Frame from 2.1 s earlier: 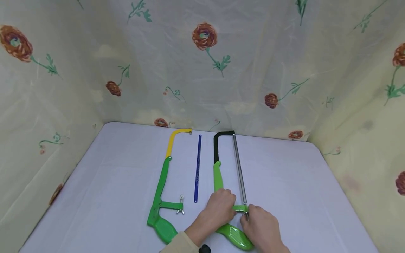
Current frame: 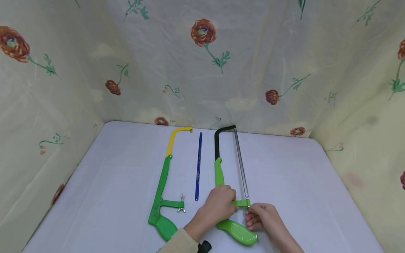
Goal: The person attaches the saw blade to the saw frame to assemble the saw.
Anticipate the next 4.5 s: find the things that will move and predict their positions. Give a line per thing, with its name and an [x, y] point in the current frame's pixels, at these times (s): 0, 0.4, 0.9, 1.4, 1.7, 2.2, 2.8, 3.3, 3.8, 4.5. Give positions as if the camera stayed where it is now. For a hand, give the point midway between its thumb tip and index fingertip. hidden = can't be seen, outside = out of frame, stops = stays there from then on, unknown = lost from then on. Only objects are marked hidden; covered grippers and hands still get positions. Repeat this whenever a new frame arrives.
left hand: [241, 199] [240, 199] [240, 199] [240, 199] [241, 200] [240, 200] [241, 200] [242, 198] [240, 195] [229, 183]
right hand: [251, 205] [250, 206] [250, 206] [250, 206] [249, 206] [251, 209] [252, 207] [252, 201] [252, 197] [243, 183]

